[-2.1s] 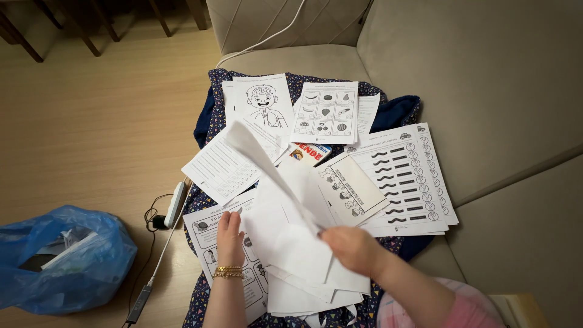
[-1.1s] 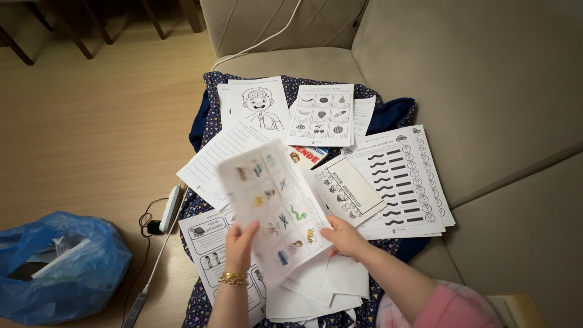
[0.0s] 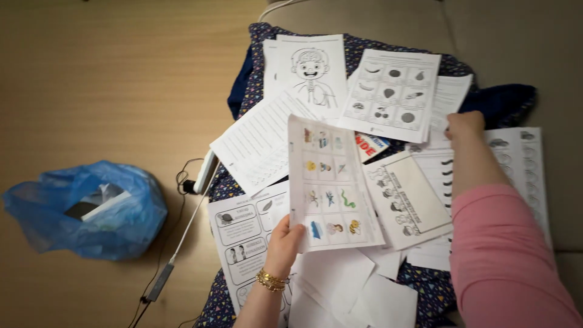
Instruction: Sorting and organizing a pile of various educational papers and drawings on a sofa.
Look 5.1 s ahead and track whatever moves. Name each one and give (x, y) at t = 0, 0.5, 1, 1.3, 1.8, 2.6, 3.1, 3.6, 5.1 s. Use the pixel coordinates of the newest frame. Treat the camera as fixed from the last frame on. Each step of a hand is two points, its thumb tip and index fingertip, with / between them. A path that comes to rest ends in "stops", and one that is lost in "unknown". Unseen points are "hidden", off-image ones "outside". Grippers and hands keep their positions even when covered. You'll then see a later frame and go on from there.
colour animal and vehicle worksheets: (330, 187) (330, 184) (322, 182) (360, 169) (353, 229) (317, 214) (308, 204) (146, 204) (188, 194)
creased printed text sheet: (450, 105) (463, 80) outside (555, 161) (481, 254) (475, 266) (285, 198) (156, 152) hidden
folded cream card with drawings: (405, 199) (405, 199) (405, 199) (405, 199) (405, 199) (405, 199) (405, 199) (405, 199) (434, 172)
left hand: (301, 229)/(303, 215) (300, 226)/(302, 212) (294, 230)/(297, 215) (325, 250)/(327, 232) (323, 255)/(338, 250) (291, 254)/(288, 237) (281, 231)/(292, 232) (178, 241)/(190, 219) (190, 234)/(204, 222)
right hand: (453, 117)/(454, 120) (479, 93)/(477, 89) outside (560, 214)/(563, 203) (446, 266)/(431, 244) (426, 275)/(406, 236) (399, 247)/(393, 230) (399, 265)/(402, 260) (483, 204)/(495, 186)

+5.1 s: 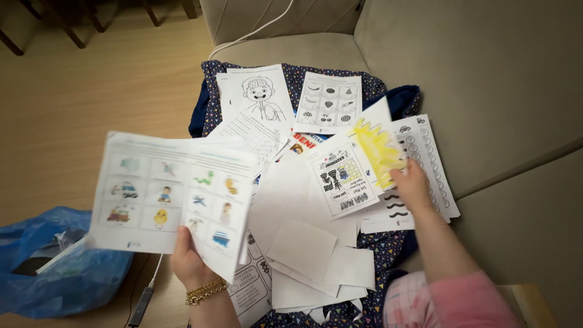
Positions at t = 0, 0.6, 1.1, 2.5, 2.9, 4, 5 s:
colour animal and vehicle worksheets: (175, 199) (193, 196) (184, 199) (185, 193) (164, 200) (166, 203) (174, 202)
folded cream card with drawings: (360, 159) (355, 200) (314, 200) (305, 223) (299, 267) stops
large blank white sheets: (287, 196) (287, 196) (287, 196) (287, 196) (303, 194) (310, 190) (311, 183)
left hand: (180, 232)/(189, 223) (188, 230)/(201, 224) (183, 231)/(196, 222) (184, 222)/(193, 209) (177, 229)/(187, 211) (175, 229)/(184, 215) (180, 229)/(185, 217)
right hand: (394, 175)/(399, 163) (396, 192)/(398, 179) (329, 210)/(326, 203) (328, 211)/(326, 203) (339, 211)/(344, 202) (358, 184)/(360, 173) (290, 192)/(286, 187)

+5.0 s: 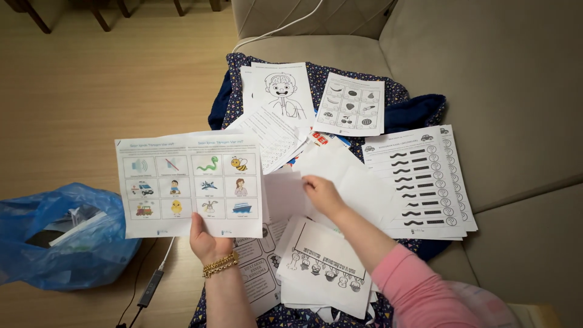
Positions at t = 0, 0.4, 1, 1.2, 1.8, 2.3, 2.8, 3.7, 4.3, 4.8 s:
colour animal and vehicle worksheets: (189, 187) (189, 185) (205, 180) (214, 178) (317, 219) (351, 236) (348, 228) (97, 210) (107, 244) (116, 264)
small paper with purple line: (286, 193) (357, 198) (354, 243) (344, 266) (342, 284) stops
worksheet with six text boxes: (258, 264) (258, 264) (258, 264) (258, 264) (258, 264) (258, 264) (258, 264) (258, 264) (258, 264) (254, 236)
left hand: (193, 214)/(199, 203) (195, 211)/(203, 199) (205, 210)/(217, 196) (213, 208)/(227, 196) (292, 223)/(293, 224) (310, 235)/(316, 224) (323, 225)/(325, 210) (149, 227)/(153, 212) (141, 271)/(151, 258) (143, 288)/(154, 266)
right hand: (305, 188)/(302, 183) (359, 201)/(353, 201) (363, 254)/(366, 253) (356, 273)/(359, 275) (366, 214)/(361, 192) (369, 227)/(360, 214) (356, 226)/(351, 203) (367, 205)/(361, 208) (311, 249)/(307, 232) (257, 272)/(251, 261)

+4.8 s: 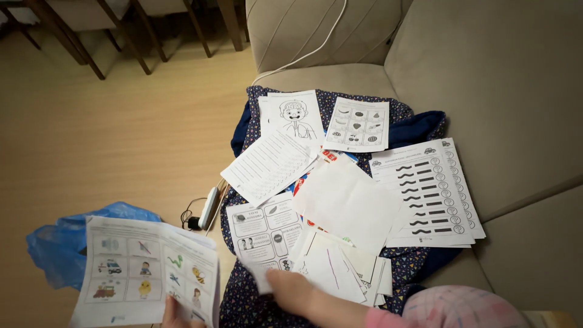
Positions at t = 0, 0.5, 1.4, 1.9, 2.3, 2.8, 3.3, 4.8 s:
colour animal and vehicle worksheets: (150, 273) (247, 239) hidden hidden hidden hidden hidden hidden
worksheet with six text boxes: (266, 239) (318, 200) (228, 198) (210, 201) (218, 202) (246, 210) (274, 233) hidden
checklist worksheets with text lines: (269, 166) (269, 166) (269, 166) (274, 155) (291, 137) (358, 198) (328, 201) (340, 181)
left hand: (172, 296)/(182, 276) (233, 263)/(234, 259) (230, 239)/(235, 228) (219, 241)/(227, 228) (228, 241)/(232, 228) (240, 240)/(237, 231) (271, 236)/(280, 231) (309, 227)/(309, 223)
right hand: (274, 284)/(269, 274) (314, 256)/(298, 233) (338, 188)/(334, 187) (267, 195)/(266, 195) (312, 171)/(310, 168) (410, 207)/(404, 198) (386, 216)/(381, 206) (363, 217)/(361, 211)

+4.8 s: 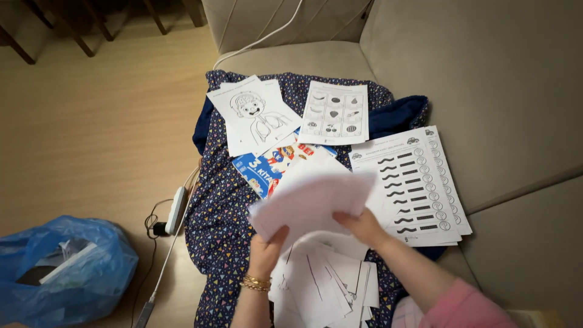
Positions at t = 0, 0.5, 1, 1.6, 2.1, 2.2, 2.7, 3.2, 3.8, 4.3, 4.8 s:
checklist worksheets with text lines: (312, 202) (217, 203) (237, 215) hidden hidden hidden hidden hidden hidden hidden hidden
fruit picture worksheets: (334, 113) (332, 117) (345, 98) (254, 235) (254, 230) (253, 228) (258, 225) (255, 257) hidden hidden hidden
boy anatomy colouring sheets: (255, 114) (255, 114) (255, 114) (255, 114) (260, 123) (255, 125) (248, 124) (263, 189) (250, 224) (260, 225) (272, 230)
left hand: (283, 235)/(283, 230) (207, 234)/(203, 217) (217, 233)/(216, 230) (227, 241)/(228, 240) (228, 239)/(230, 238) (227, 239)/(229, 239) (233, 237)/(234, 238) (225, 235)/(229, 239) (228, 253)/(231, 245) (243, 257)/(236, 237) (255, 252)/(253, 236)
right hand: (339, 218)/(337, 212) (355, 138)/(356, 140) (374, 140)/(376, 135) (308, 223)/(308, 225) (294, 133)/(306, 128) (287, 132)/(300, 126) (279, 130)/(280, 123) (307, 192)/(302, 187) (302, 220)/(298, 202) (306, 225)/(301, 206) (305, 234)/(301, 220)

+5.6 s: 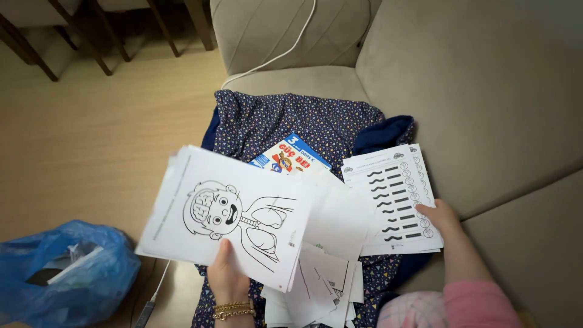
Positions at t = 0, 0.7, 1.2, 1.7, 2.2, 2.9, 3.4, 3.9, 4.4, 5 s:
small paper with purple line: (314, 292) (314, 292) (314, 292) (314, 292) (314, 292) (314, 292) (314, 292) (314, 292) (302, 294) (303, 293)
large blank white sheets: (335, 210) (335, 210) (335, 210) (335, 210) (335, 210) (335, 210) (335, 210) (335, 210) (324, 213) (321, 219)
boy anatomy colouring sheets: (230, 217) (258, 255) hidden hidden hidden hidden hidden hidden hidden hidden
wavy line worksheets: (394, 200) (361, 169) (275, 264) (263, 255) (275, 289) (239, 207) (359, 126) (376, 144) stops
left hand: (224, 243)/(228, 241) (234, 261)/(236, 261) (246, 259)/(246, 257) (238, 275)/(242, 256) (237, 271)/(244, 252) (238, 245)/(239, 240) (259, 248)/(252, 243) (265, 246)/(265, 249) (273, 264)/(268, 273) (287, 288)/(281, 281)
right hand: (418, 210)/(425, 209) (395, 201)/(395, 192) (308, 265)/(303, 260) (296, 244)/(284, 235) (296, 250)/(288, 241) (301, 229)/(297, 221) (390, 161)/(391, 156) (404, 173)/(411, 166) (367, 222)/(369, 213) (372, 226)/(366, 219)

